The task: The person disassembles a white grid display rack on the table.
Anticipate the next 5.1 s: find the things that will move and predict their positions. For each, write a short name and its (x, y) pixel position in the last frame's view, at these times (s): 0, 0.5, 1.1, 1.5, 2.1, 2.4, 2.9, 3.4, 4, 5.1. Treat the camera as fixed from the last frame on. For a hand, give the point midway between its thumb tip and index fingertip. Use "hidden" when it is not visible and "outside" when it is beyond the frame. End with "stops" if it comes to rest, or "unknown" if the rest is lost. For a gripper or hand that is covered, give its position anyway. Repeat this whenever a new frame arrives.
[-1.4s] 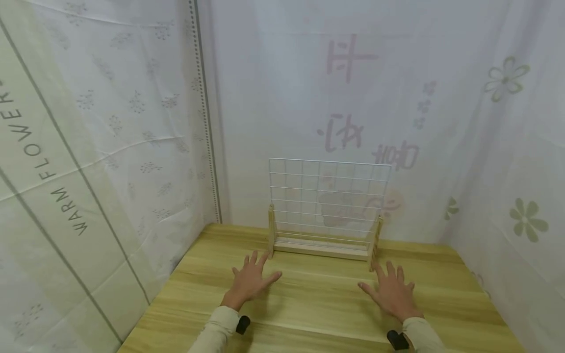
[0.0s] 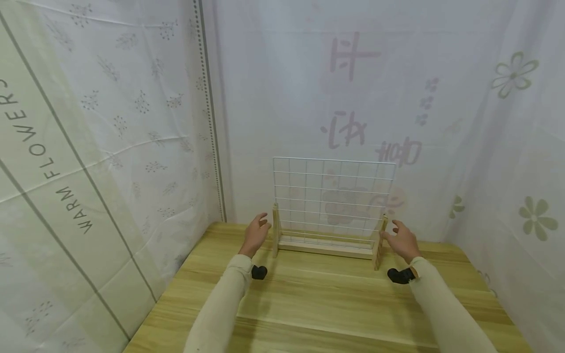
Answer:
white wire grid panel: (331, 201) (331, 201) (330, 202) (325, 209) (315, 221) (313, 224) stops
wooden rack stand: (326, 247) (326, 247) (324, 248) (322, 253) (315, 262) (313, 265) stops
left hand: (262, 218) (269, 208) (267, 209) (263, 220) (254, 242) (252, 249) (251, 254) stops
right hand: (383, 227) (381, 219) (379, 217) (377, 216) (363, 213) (357, 211) (353, 211) (349, 215) (334, 224) (330, 222)

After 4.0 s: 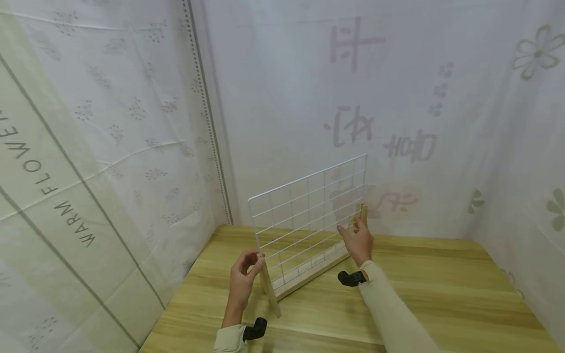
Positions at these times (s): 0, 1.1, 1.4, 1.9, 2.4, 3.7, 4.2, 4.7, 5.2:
white wire grid panel: (316, 225) (317, 224) (318, 222) (318, 212) (318, 201) (318, 173) (338, 166) (349, 177) (360, 191)
right hand: (342, 222) (338, 220) (338, 218) (340, 212) (341, 201) (344, 175) (362, 176) (373, 187) (383, 203)

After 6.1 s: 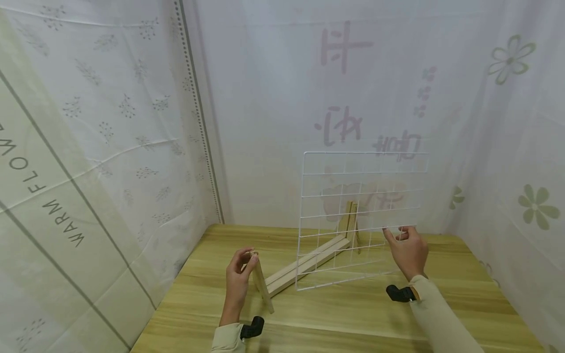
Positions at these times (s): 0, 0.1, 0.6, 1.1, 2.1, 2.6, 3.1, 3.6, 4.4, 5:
white wire grid panel: (361, 221) (362, 223) (368, 236) (372, 246) (378, 253) (378, 257) (376, 261) (378, 269) (374, 278) (373, 283)
wooden rack stand: (311, 264) (310, 264) (310, 264) (309, 267) (303, 267) (300, 266) (298, 267) (297, 268) (298, 269) (301, 271)
left hand: (249, 255) (249, 255) (250, 255) (252, 261) (256, 276) (261, 283) (265, 286) (264, 287) (272, 293) (289, 300)
right hand: (388, 231) (389, 233) (397, 248) (401, 258) (412, 267) (412, 271) (409, 277) (412, 288) (410, 296) (409, 298)

